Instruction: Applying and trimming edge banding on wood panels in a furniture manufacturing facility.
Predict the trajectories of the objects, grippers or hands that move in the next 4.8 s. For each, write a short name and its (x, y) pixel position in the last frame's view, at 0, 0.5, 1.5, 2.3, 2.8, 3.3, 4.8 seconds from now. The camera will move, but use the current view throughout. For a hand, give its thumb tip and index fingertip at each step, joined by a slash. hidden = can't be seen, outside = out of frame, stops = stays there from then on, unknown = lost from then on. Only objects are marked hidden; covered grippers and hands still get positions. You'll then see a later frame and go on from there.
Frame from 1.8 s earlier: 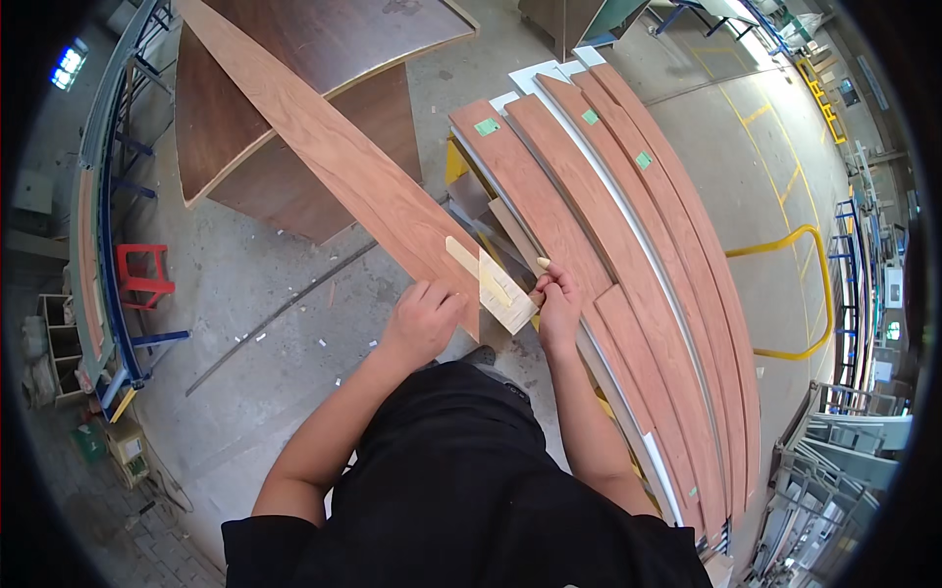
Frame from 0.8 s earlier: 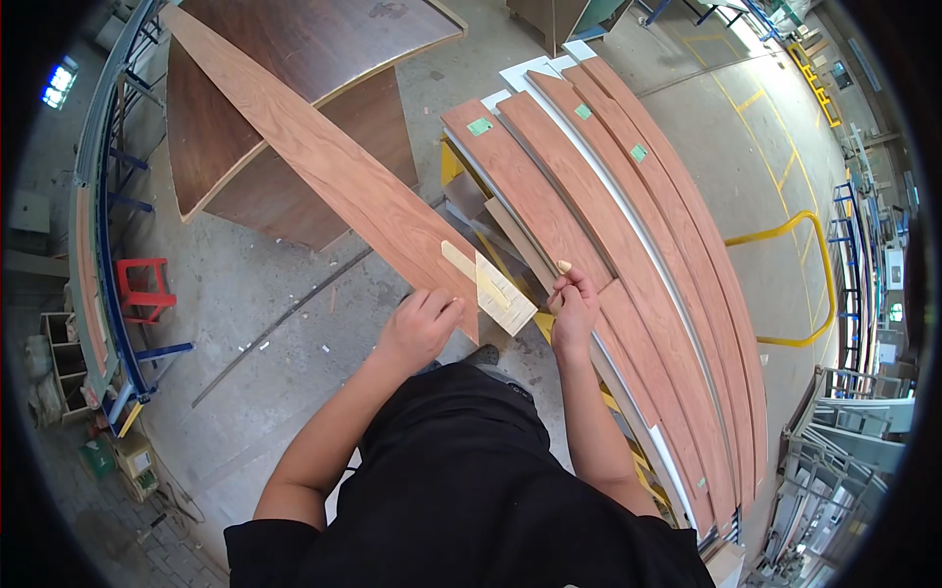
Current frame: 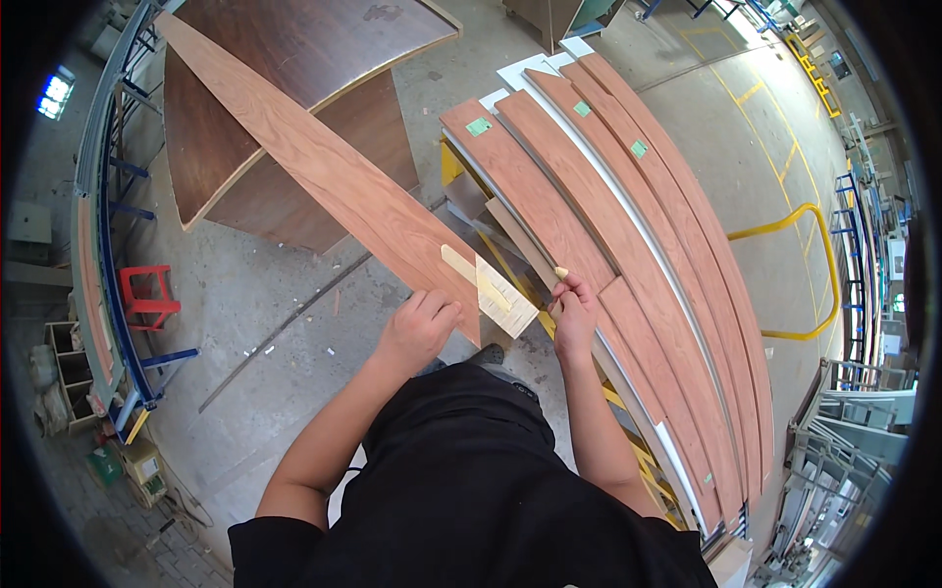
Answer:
left hand: (457, 322)/(458, 309) (420, 294)/(419, 299) (425, 331)/(423, 333) (422, 312)/(420, 315) (399, 277)/(400, 281) (421, 264)/(408, 272) (436, 300)/(436, 285)
right hand: (560, 291)/(556, 274) (553, 281)/(543, 257) (467, 270)/(465, 247) (459, 257)/(424, 241) (484, 278)/(459, 242) (493, 283)/(481, 268) (475, 309)/(478, 296)

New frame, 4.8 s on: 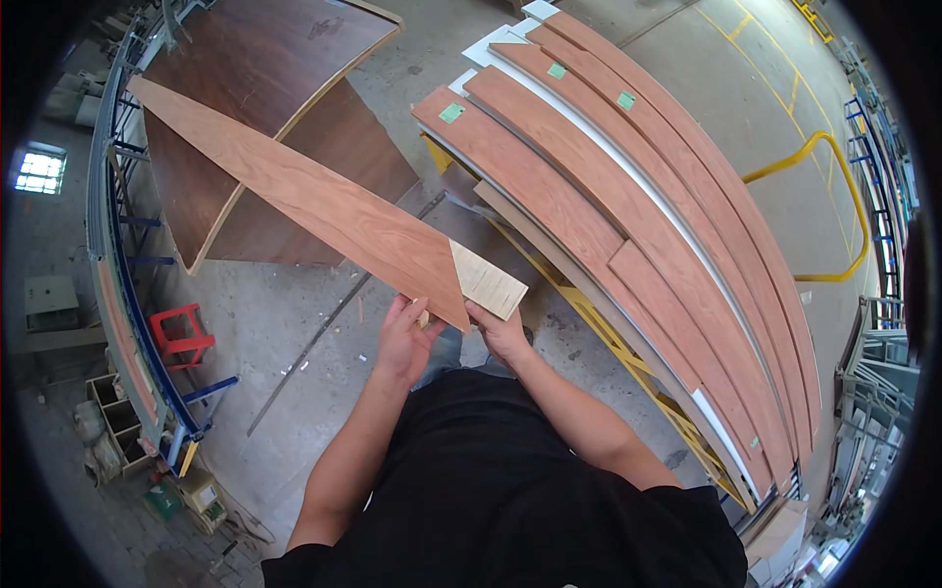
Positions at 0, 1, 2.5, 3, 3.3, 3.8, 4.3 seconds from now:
long reddish veneered plank with mitred end: (306, 194) (304, 205) (215, 190) (208, 192) (227, 187) (201, 176) (164, 172)
small pale angled wood offcut: (489, 282) (479, 302) (444, 300) (453, 320) (479, 315) (465, 323) hidden
left hand: (420, 298)/(421, 282) (417, 315)/(415, 298) (430, 326)/(449, 316) (404, 335)/(412, 321) (388, 375)/(396, 357) (309, 265)/(288, 254) (248, 183)/(215, 177)
right hand: (466, 300)/(469, 286) (462, 273)/(459, 273) (440, 342)/(423, 315) (459, 342)/(460, 287) (431, 276)/(445, 221) (386, 260)/(392, 252) (330, 316)/(358, 312)

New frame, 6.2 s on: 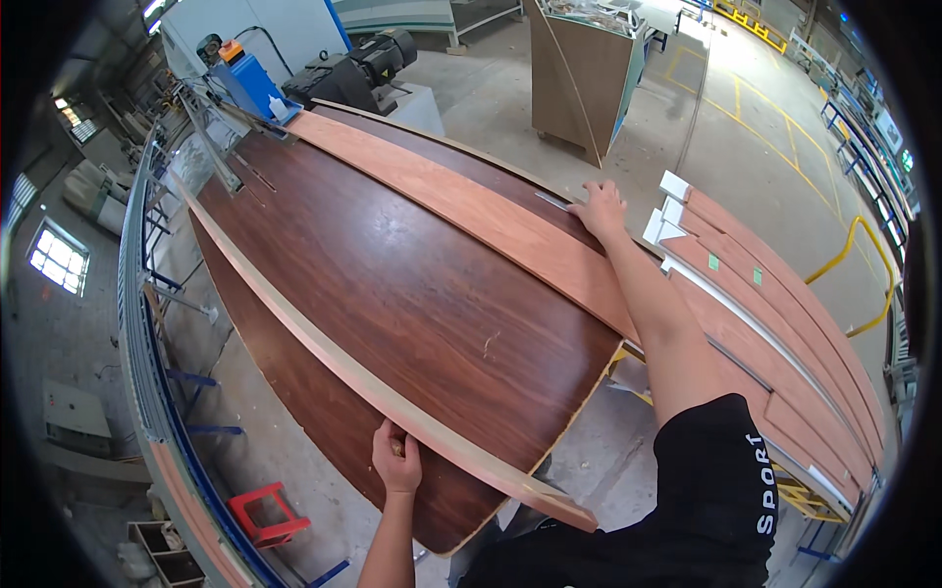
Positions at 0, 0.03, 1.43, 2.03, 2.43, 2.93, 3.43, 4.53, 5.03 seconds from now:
long reddish veneered plank with mitred end: (339, 363) (339, 364) (393, 411) (393, 411) (393, 411) (408, 401) (401, 399) stops
flat metal blade: (552, 200) (550, 202) (531, 546) outside outside (523, 509) (530, 500) (527, 494) (525, 488)
left hand: (409, 433)/(390, 415) (408, 433)/(390, 416) (466, 545)/(473, 521) outside (453, 565)/(466, 555) (509, 480)/(528, 472) (507, 479)/(527, 485) (508, 480)/(520, 482) (510, 482)/(519, 469)
right hand: (573, 207)/(588, 189) (572, 209)/(588, 189) (548, 565)/(554, 546) outside outside (523, 509)/(530, 512) (529, 505)/(537, 505) (524, 498)/(533, 499) (522, 494)/(532, 498)

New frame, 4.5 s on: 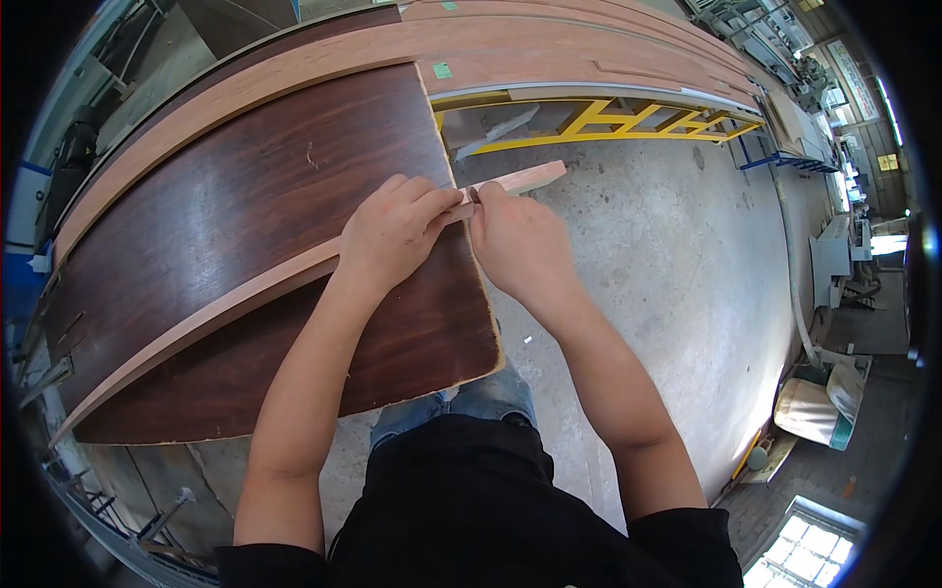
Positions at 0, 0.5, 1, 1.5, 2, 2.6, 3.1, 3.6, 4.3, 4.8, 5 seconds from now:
long reddish veneered plank with mitred end: (290, 275) (290, 274) (295, 268) (276, 278) (272, 287) (267, 288) (272, 290) (276, 291) (261, 311) (262, 300) (262, 300)
small pale angled wood offcut: (530, 176) (530, 176) (530, 176) (522, 175) (514, 182) (505, 189) (501, 180) (463, 58) (517, 321) (502, 321) (490, 340)
flat metal blade: (474, 196) (467, 195) (456, 312) (427, 310) stops
left hand: (447, 212)/(456, 198) (451, 215)/(443, 195) (449, 216)/(446, 193) (445, 214)/(442, 194) stops
right hand: (479, 209)/(488, 206) (473, 210)/(486, 207) (452, 328)/(462, 311) (485, 199)/(479, 172) (485, 202)/(474, 188) (485, 196)/(465, 184) (481, 195)/(456, 183) (438, 73)/(434, 63) (484, 308)/(470, 290) (493, 303)/(477, 268) (491, 315)/(470, 279)

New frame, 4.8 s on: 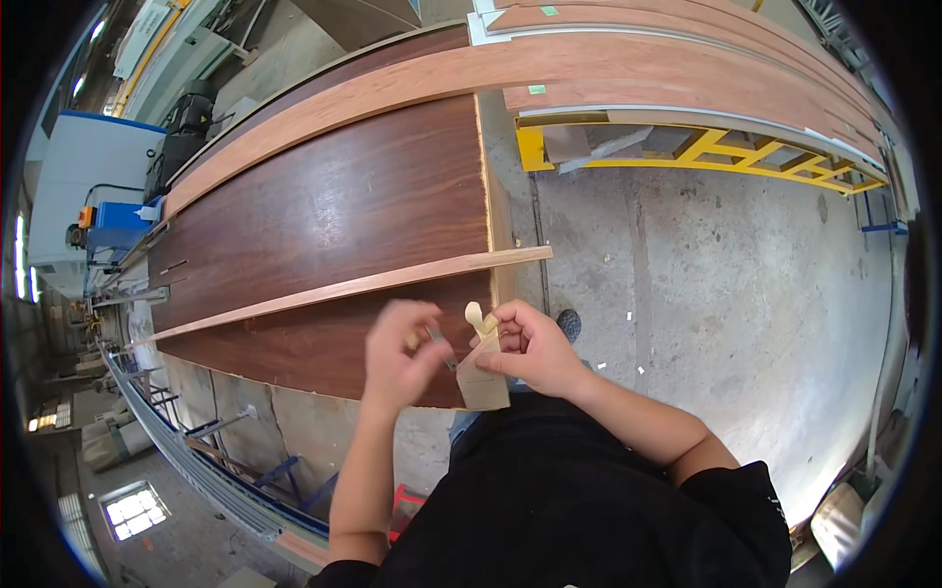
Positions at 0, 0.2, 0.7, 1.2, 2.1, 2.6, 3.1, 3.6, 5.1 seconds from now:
long reddish veneered plank with mitred end: (339, 291) (339, 291) (339, 291) (339, 291) (324, 279) (322, 271) (334, 277) (342, 285) hidden
small pale angled wood offcut: (483, 379) (474, 390) (391, 381) (384, 367) stops
flat metal blade: (442, 347) (442, 347) (442, 347) (442, 347) (475, 344) (476, 330) (469, 314) (461, 298) (466, 267)
left hand: (442, 341)/(434, 318) (477, 399)/(461, 375) (388, 377)/(376, 363) (384, 355)/(364, 342) (447, 269)/(472, 256) (447, 266)/(465, 250) (449, 272)/(458, 252) (455, 289)/(453, 276) unknown
right hand: (482, 360)/(480, 324) (474, 372)/(469, 333) (496, 303)/(497, 281) (485, 287)/(489, 263) (487, 355)/(512, 318) (490, 348)/(492, 344) (478, 338)/(486, 314) (468, 312)/(478, 291) (481, 285)/(487, 274)

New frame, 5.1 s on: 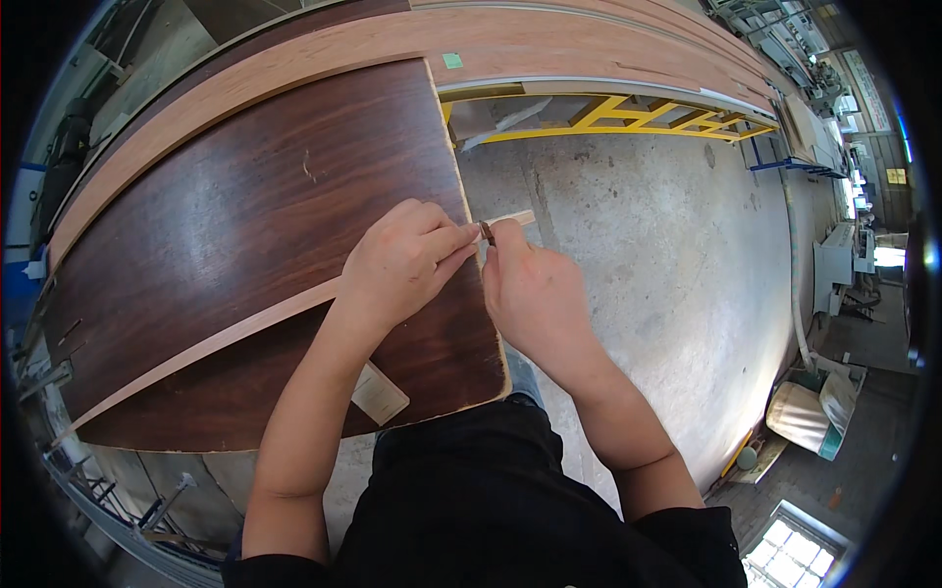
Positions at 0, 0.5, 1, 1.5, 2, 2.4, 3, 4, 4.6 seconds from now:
long reddish veneered plank with mitred end: hidden (311, 296) (304, 300) (295, 306) stops
flat metal blade: (487, 234) (480, 244) (449, 343) (458, 352) stops
right hand: (492, 255)/(498, 242) (488, 270)/(498, 265) (456, 353)/(465, 329) (479, 250)/(495, 222) (486, 243)/(495, 226) (477, 238)/(485, 219) (473, 241)/(484, 226) (476, 223)/(487, 206) (484, 229)/(488, 207)

